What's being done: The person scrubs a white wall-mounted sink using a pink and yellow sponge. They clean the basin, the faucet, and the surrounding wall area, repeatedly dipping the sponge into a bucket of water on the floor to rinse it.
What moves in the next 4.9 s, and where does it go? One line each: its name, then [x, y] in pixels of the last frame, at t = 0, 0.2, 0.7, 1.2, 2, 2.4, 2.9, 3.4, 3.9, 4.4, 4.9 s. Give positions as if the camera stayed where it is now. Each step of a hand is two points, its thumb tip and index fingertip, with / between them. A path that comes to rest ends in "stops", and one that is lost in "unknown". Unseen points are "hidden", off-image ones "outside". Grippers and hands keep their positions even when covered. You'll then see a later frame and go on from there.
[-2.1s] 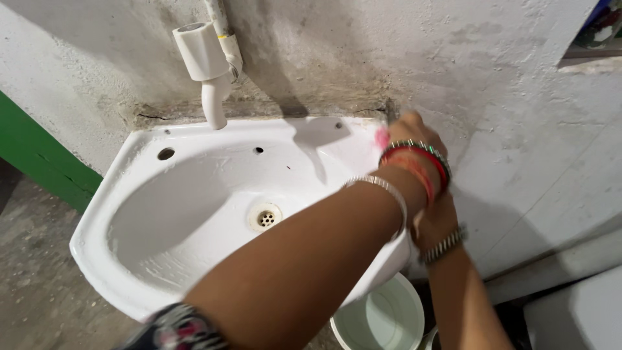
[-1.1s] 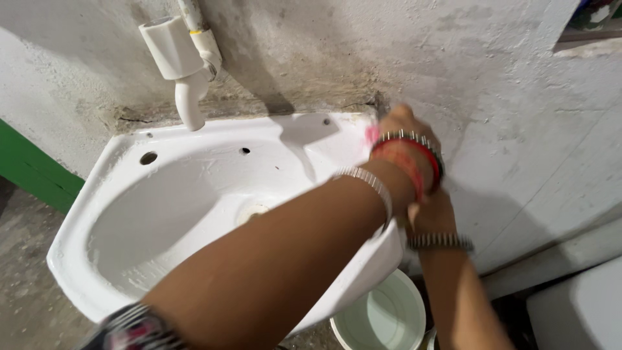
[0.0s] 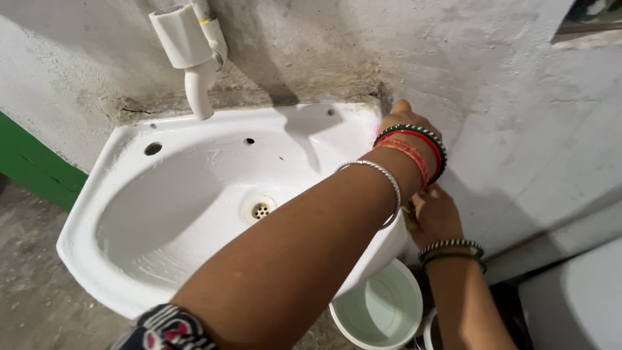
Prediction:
pink and yellow mesh sponge: [409, 216] [411, 250] [394, 262] [347, 260] [264, 285] [237, 300] [148, 262] [208, 296] [124, 244] [135, 185] [176, 130]
left hand: [419, 173]/[418, 153] [419, 213]/[416, 195] [375, 264]/[402, 241] [330, 272]/[330, 247] [250, 300]/[250, 276] [211, 326]/[226, 284] [130, 265]/[146, 240] [192, 306]/[196, 275] [118, 256]/[114, 227] [126, 198]/[131, 189] [180, 142]/[179, 143]
right hand: [413, 192]/[410, 184] [417, 221]/[411, 206] [383, 270]/[401, 249] [359, 265]/[354, 242] [283, 306]/[269, 278] [300, 327]/[245, 302] [169, 273]/[152, 253] [231, 304]/[211, 281] [138, 261]/[127, 235] [153, 196]/[141, 186] [191, 153]/[182, 142]

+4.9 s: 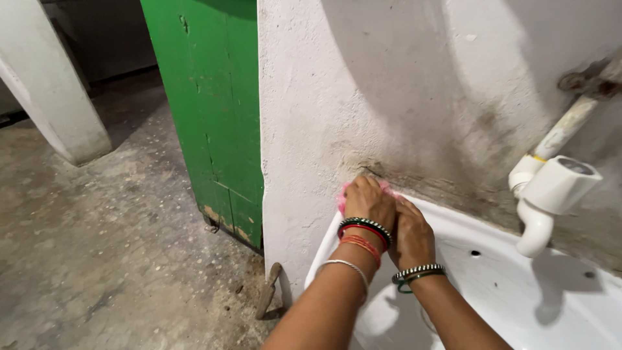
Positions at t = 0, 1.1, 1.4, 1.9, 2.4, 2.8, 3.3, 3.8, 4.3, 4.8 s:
pink and yellow mesh sponge: [381, 192] outside outside outside outside [350, 326] [354, 337] outside outside [358, 344]
left hand: [382, 206]/[373, 203] [327, 326]/[332, 310] outside/[345, 339] outside/[324, 325] outside/[383, 345] [342, 331]/[356, 307] [345, 347]/[359, 321] outside outside [348, 338]/[349, 325]
right hand: [389, 222]/[384, 207] [312, 334]/[327, 312] outside outside/[336, 339] outside [356, 344]/[353, 298] outside/[377, 322] outside/[394, 347] outside outside/[374, 322]

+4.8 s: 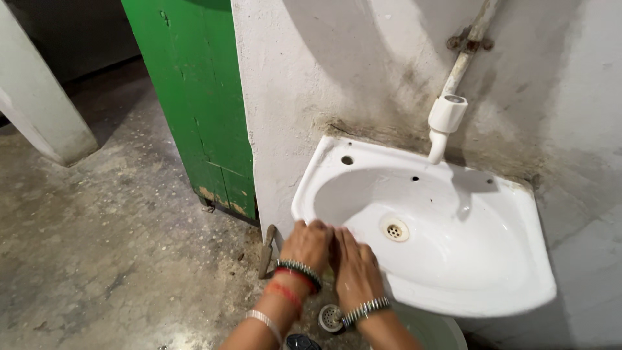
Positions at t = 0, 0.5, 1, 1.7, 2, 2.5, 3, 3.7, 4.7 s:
pink and yellow mesh sponge: [331, 245] [321, 227] [325, 234] [481, 301] [392, 287] [408, 289] [423, 292] [396, 277] [323, 224]
left hand: [324, 240]/[324, 235] [311, 235]/[314, 221] [318, 232]/[321, 219] [463, 300]/[453, 271] [382, 293]/[378, 265] [390, 294]/[387, 286] [407, 302]/[403, 294] [379, 301]/[374, 289] [313, 233]/[321, 213]
right hand: [343, 270]/[341, 229] [327, 253]/[330, 216] [335, 254]/[333, 215] [484, 304]/[468, 274] [409, 292]/[392, 271] [431, 298]/[403, 268] [443, 307]/[422, 282] [409, 303]/[392, 276] [333, 233]/[330, 217]

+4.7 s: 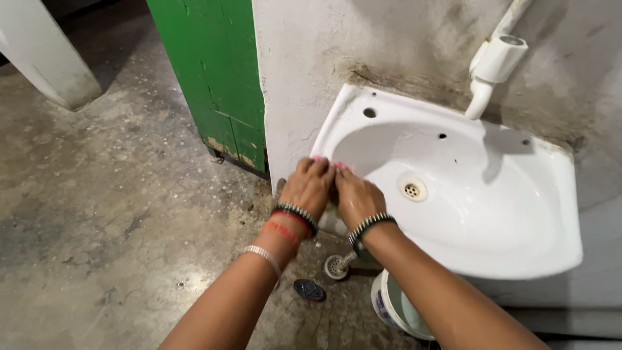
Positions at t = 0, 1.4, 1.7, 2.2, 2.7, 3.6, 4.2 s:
pink and yellow mesh sponge: [333, 179] [335, 169] [359, 201] [332, 175] [452, 248] [494, 247] [436, 243]
left hand: [322, 188]/[332, 167] [331, 162]/[325, 158] [350, 204]/[349, 196] [321, 184]/[325, 172] [444, 262]/[432, 251] [475, 257]/[468, 238] [422, 261]/[421, 249]
right hand: [344, 188]/[340, 172] [343, 174]/[339, 157] [374, 215]/[363, 195] [339, 182]/[337, 158] [471, 259]/[445, 232] [514, 260]/[487, 231] [442, 260]/[435, 235]

